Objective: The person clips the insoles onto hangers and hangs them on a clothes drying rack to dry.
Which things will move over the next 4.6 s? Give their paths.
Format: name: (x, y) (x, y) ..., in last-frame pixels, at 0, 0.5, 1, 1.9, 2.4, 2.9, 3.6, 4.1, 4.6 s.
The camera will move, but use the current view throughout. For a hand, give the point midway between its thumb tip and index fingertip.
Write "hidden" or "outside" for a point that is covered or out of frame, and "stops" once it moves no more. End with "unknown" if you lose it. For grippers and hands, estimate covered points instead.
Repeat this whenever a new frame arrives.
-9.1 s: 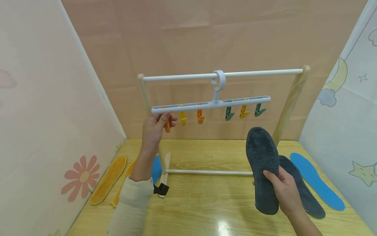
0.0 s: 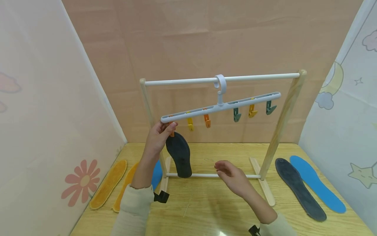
dark gray insole: (180, 155) (177, 151) (173, 151) stops
left hand: (177, 123) (175, 122) (168, 123) (170, 129) (179, 130) (186, 133) (190, 133) (192, 128) (192, 123)
right hand: (219, 170) (227, 170) (239, 171) (260, 176) (269, 178) (278, 180) (284, 182) (290, 185) (292, 186)

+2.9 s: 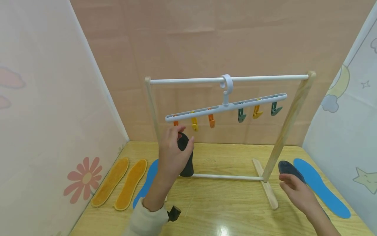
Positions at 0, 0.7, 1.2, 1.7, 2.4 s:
left hand: (192, 134) (197, 134) (198, 128) (198, 124) (199, 121)
right hand: (285, 179) (291, 181) (297, 183) (298, 185) (308, 189)

